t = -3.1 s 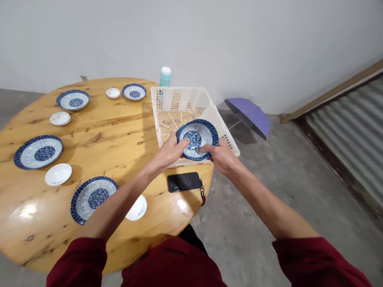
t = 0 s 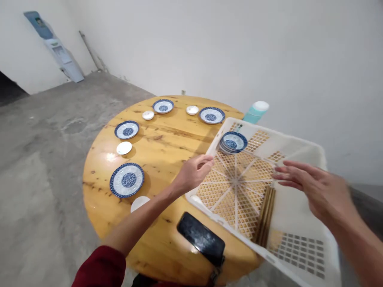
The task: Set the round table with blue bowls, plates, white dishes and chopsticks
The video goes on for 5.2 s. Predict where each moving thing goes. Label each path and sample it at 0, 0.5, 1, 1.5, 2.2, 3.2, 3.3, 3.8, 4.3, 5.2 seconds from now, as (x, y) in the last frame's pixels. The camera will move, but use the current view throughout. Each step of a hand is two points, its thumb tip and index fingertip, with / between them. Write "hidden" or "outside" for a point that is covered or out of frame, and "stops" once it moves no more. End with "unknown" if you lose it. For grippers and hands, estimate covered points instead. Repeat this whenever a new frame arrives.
left hand: (211, 166)/(214, 163) (82, 267)/(95, 257) (63, 270)/(77, 261) (50, 216)/(62, 214) (53, 177)/(64, 179) (73, 132)/(80, 136) (76, 126)/(83, 130) (92, 118)/(97, 122) (103, 102)/(107, 107) (138, 94)/(140, 99)
right hand: (279, 166)/(278, 165) (110, 275)/(121, 263) (90, 258)/(93, 254) (75, 205)/(78, 204) (85, 170)/(89, 176) (94, 138)/(94, 142) (94, 130)/(94, 133) (98, 123)/(99, 125) (102, 113)/(104, 115) (139, 105)/(141, 107)

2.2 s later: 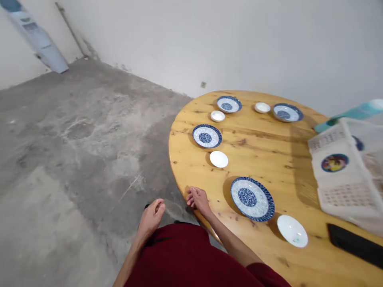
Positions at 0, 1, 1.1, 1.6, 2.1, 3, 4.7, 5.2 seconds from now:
blue-rimmed patterned plate: (288, 113) (288, 113) (288, 113) (288, 113) (288, 113) (288, 113) (293, 109) (277, 89)
left hand: (164, 205)/(166, 202) (141, 138)/(145, 143) (142, 129)/(145, 134) (154, 118)/(157, 122) (152, 96)/(154, 102) (192, 86)/(191, 91) (291, 95)/(288, 99) (276, 74)/(272, 78)
right hand: (189, 187)/(188, 193) (175, 144)/(172, 148) (167, 134)/(166, 137) (159, 123)/(158, 126) (157, 110)/(157, 112) (199, 98)/(198, 101) (208, 97)/(202, 104) (221, 91)/(217, 98)

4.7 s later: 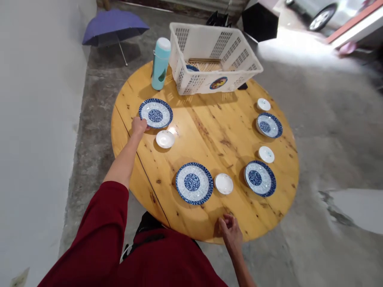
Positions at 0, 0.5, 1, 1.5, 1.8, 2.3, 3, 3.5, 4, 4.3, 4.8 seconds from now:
blue-rimmed patterned plate: (156, 114) (172, 132) (204, 189) (194, 178) (193, 178) (191, 175) (194, 192) (214, 207) (213, 233) (222, 239) (263, 264)
left hand: (143, 119)/(146, 121) (159, 143)/(158, 145) (190, 189)/(185, 194) (182, 178)/(178, 183) (181, 177)/(176, 180) (185, 171)/(178, 171) (196, 188)/(188, 191) (217, 203)/(209, 203) (213, 224)/(207, 223) (222, 230)/(215, 228) (267, 255)/(260, 254)
right hand: (221, 216)/(224, 216) (234, 202)/(228, 200) (227, 199)/(223, 201) (213, 188)/(214, 182) (211, 187)/(214, 180) (208, 183)/(205, 185) (212, 202)/(213, 202) (238, 222)/(233, 216) (237, 260)/(232, 257) (247, 272)/(240, 265) outside

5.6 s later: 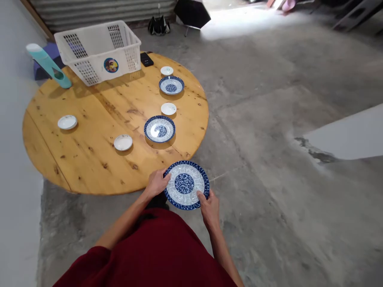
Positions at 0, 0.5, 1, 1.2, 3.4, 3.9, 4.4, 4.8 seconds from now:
blue-rimmed patterned plate: (186, 185) (170, 142) (163, 129) (162, 129) (168, 141) (222, 134) (254, 124) (234, 104)
left hand: (170, 174)/(170, 178) (155, 139)/(155, 144) (147, 130)/(149, 132) (146, 130)/(149, 133) (158, 135)/(156, 143) (213, 126)/(209, 133) (246, 114)/(241, 122) (223, 101)/(222, 107)
right hand: (198, 191)/(198, 193) (184, 143)/(185, 148) (176, 127)/(180, 129) (174, 126)/(177, 129) unknown

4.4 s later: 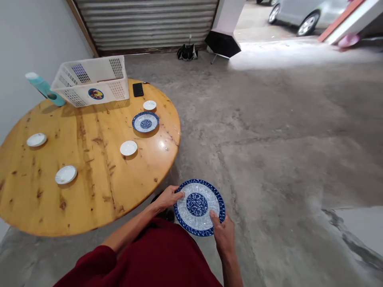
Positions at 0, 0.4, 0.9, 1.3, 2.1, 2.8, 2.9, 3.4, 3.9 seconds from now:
blue-rimmed patterned plate: (199, 207) (194, 167) (174, 135) (159, 121) (147, 123) (148, 128) stops
left hand: (187, 194)/(183, 199) (180, 161)/(179, 167) (160, 133)/(162, 139) (147, 122)/(150, 128) (138, 129)/(141, 131) (137, 134)/(134, 135) (137, 134)/(134, 135) (137, 132)/(136, 136) (142, 125)/(142, 132)
right hand: (211, 209)/(211, 209) (204, 166)/(205, 169) (181, 130)/(182, 135) (165, 114)/(167, 118) (152, 117)/(154, 118) (152, 120)/(151, 120) (152, 120)/(150, 120) (151, 119)/(151, 121) (154, 120)/(154, 123)

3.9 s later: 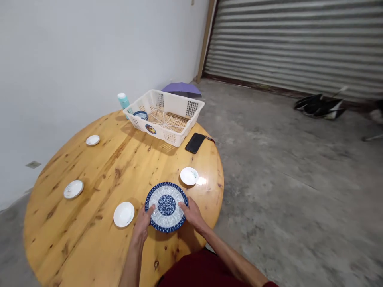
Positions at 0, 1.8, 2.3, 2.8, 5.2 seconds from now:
blue-rimmed patterned plate: (166, 206) (281, 197) (256, 157) (229, 105) (173, 131)
left hand: (157, 204)/(157, 203) (275, 187)/(263, 187) (248, 151)/(239, 152) (223, 100)/(222, 109) (173, 134)/(173, 137)
right hand: (180, 203)/(180, 201) (299, 194)/(286, 194) (267, 151)/(260, 155) (237, 101)/(232, 103) unknown

